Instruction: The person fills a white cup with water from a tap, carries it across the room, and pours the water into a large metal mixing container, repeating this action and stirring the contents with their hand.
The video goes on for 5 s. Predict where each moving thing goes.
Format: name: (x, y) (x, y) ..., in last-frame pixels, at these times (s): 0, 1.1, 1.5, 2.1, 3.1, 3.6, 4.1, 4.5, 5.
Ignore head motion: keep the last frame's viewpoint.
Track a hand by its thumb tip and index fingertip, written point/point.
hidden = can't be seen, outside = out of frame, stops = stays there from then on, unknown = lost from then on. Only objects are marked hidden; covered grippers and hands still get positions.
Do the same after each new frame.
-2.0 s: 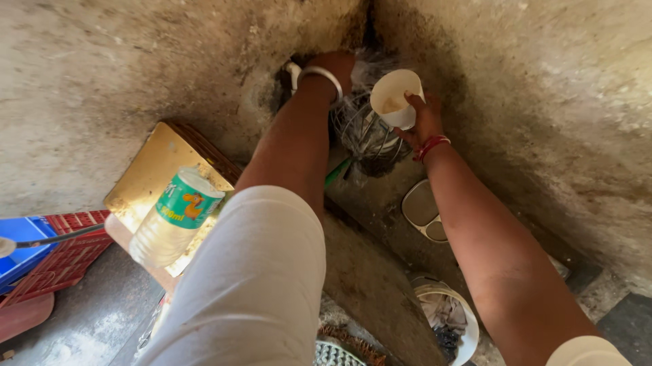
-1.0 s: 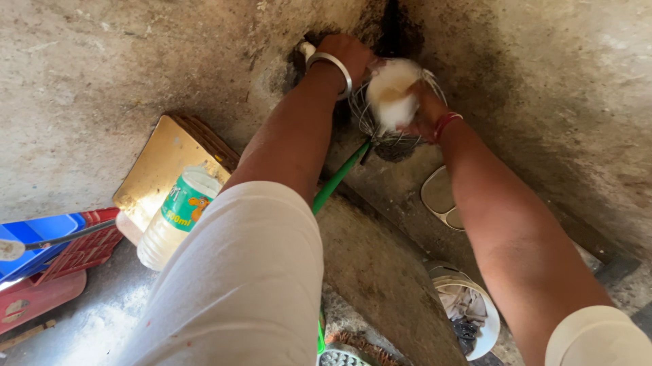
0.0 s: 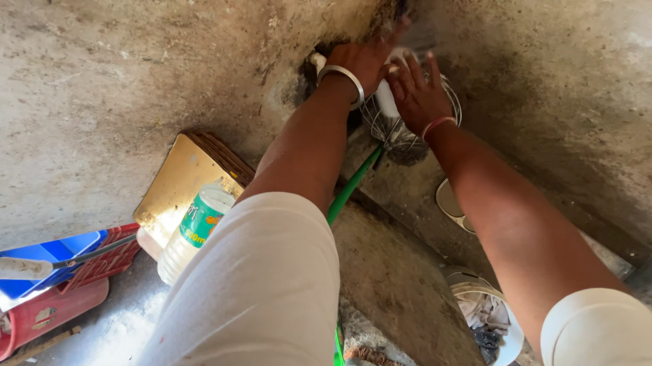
white plastic cup: (390, 89) (397, 92) (402, 99) (401, 99) (402, 70) (394, 77) stops
left hand: (390, 67)/(396, 29) (384, 69)/(387, 58) (382, 72)/(353, 78) (378, 69)/(375, 68) (377, 70)/(378, 62) (372, 69)/(375, 61) (376, 68)/(374, 63) (371, 68)/(375, 62) (370, 69)/(375, 63)
right hand: (400, 95)/(393, 67) (399, 93)/(406, 96) (409, 107)/(412, 105) (402, 104)/(424, 98) (399, 74)/(405, 76) (397, 80)/(401, 79) stops

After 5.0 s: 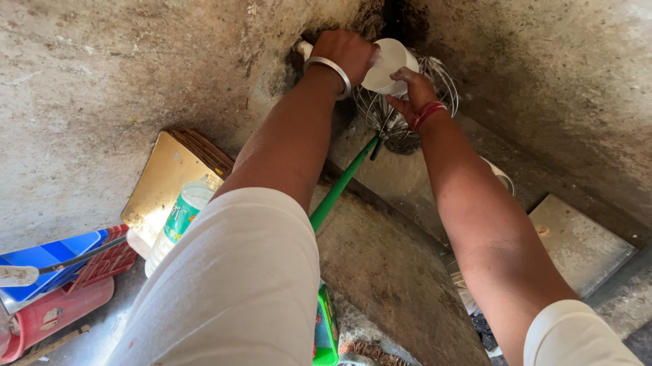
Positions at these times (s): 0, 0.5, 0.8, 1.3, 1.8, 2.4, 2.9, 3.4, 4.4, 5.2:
white plastic cup: (389, 67) (388, 65) (386, 63) (384, 66) (426, 123) (485, 192) (483, 210) (494, 239) outside outside
left hand: (365, 58)/(370, 51) (361, 59)/(366, 50) (362, 60)/(368, 50) (357, 57)/(364, 45) (338, 107)/(334, 112) (292, 105)/(286, 115) (279, 90)/(270, 105) (299, 84)/(284, 101) outside outside
right hand: (396, 72)/(395, 68) (394, 68)/(396, 67) (393, 66)/(392, 67) (390, 70)/(389, 69) (441, 133)/(436, 126) (497, 219)/(488, 197) (491, 239)/(479, 212) (501, 276)/(488, 242) outside outside

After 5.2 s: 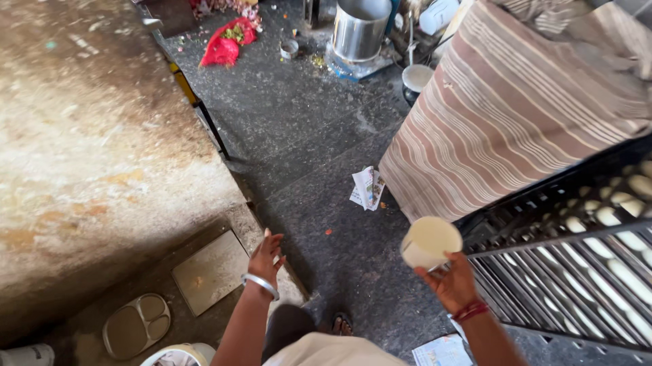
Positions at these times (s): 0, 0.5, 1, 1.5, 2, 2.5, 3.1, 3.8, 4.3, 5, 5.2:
white plastic cup: (431, 243) (432, 129) (363, 27) outside outside outside outside outside outside outside outside
left hand: (266, 234)/(278, 238) (281, 145)/(292, 151) (288, 25)/(298, 34) outside/(284, 7) outside/(312, 2) outside/(293, 2) outside/(290, 3) (290, 1)/(291, 8) (295, 0)/(297, 7) stops
right hand: (446, 251)/(435, 245) (449, 129)/(436, 132) (375, 22)/(361, 37) outside outside outside outside outside outside outside outside

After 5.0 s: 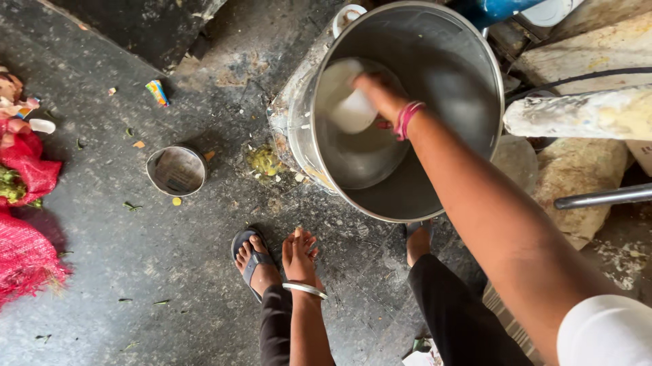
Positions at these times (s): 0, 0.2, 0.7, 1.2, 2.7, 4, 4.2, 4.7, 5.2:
white plastic cup: (348, 99) (408, 84) (367, 127) (441, 124) (410, 100) (390, 132) (383, 235) (309, 236) (314, 218)
left hand: (297, 234)/(300, 233) (299, 232)/(303, 232) (303, 229)/(307, 227) (303, 228)/(307, 227) (309, 220)/(314, 220) (306, 234)/(316, 219) (286, 265)/(314, 214) (295, 248)/(299, 206) (293, 225)/(295, 197)
right hand: (353, 95)/(353, 92) (439, 72)/(403, 89) (372, 120)/(385, 108) (474, 122)/(436, 121) (406, 129)/(408, 89) (403, 154)/(405, 106) (405, 246)/(393, 184) (407, 156)/(403, 164) (424, 164)/(420, 150)

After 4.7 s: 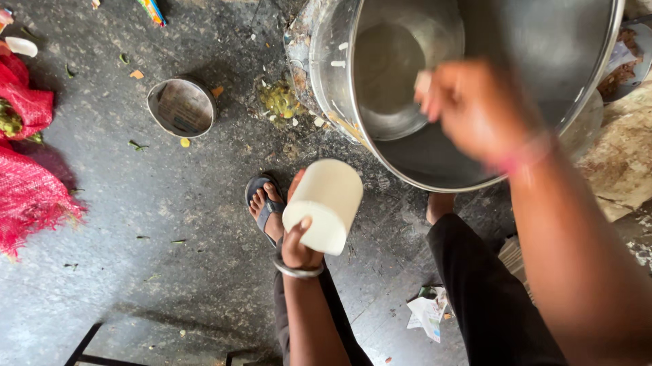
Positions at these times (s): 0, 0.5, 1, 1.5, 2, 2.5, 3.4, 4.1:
white plastic cup: (324, 205) (327, 185) (325, 187) (329, 188) (328, 184) stops
left hand: (311, 222)/(308, 172) (305, 196)/(302, 163) (299, 197)/(305, 166) (304, 199)/(310, 168) (304, 194)/(310, 162) stops
right hand: (431, 101)/(426, 112) (442, 106)/(437, 90) (462, 96)/(452, 87) (448, 96)/(439, 89) (466, 101)/(444, 93) (446, 138)/(438, 128) (458, 115)/(444, 108) (455, 117)/(450, 100)

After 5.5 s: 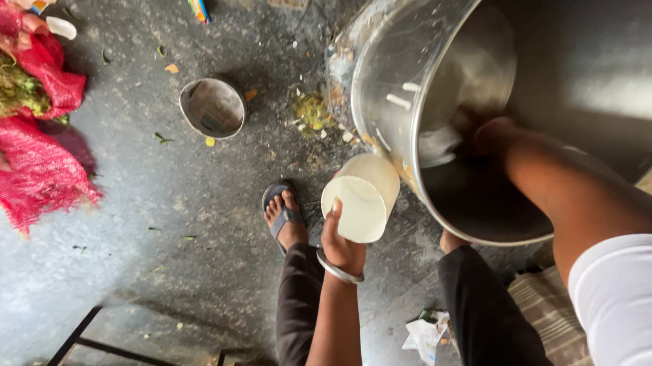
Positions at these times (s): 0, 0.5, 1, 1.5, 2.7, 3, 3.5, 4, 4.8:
white plastic cup: (361, 197) (361, 195) (353, 191) (363, 206) (492, 13) (465, 51) (421, 113) (480, 158) outside
left hand: (335, 206)/(344, 181) (333, 203)/(347, 184) (317, 209)/(332, 182) (325, 255)/(333, 168) (357, 187)/(370, 182) (360, 187)/(371, 182) (346, 189)/(351, 183) (398, 309)/(383, 284) outside
right hand: (455, 149)/(453, 116) (467, 118)/(468, 81) (445, 74)/(442, 64) (360, 247)/(380, 142) (455, 42)/(476, 5) (436, 74)/(458, 44) (408, 109)/(397, 76) (507, 171)/(468, 134) outside

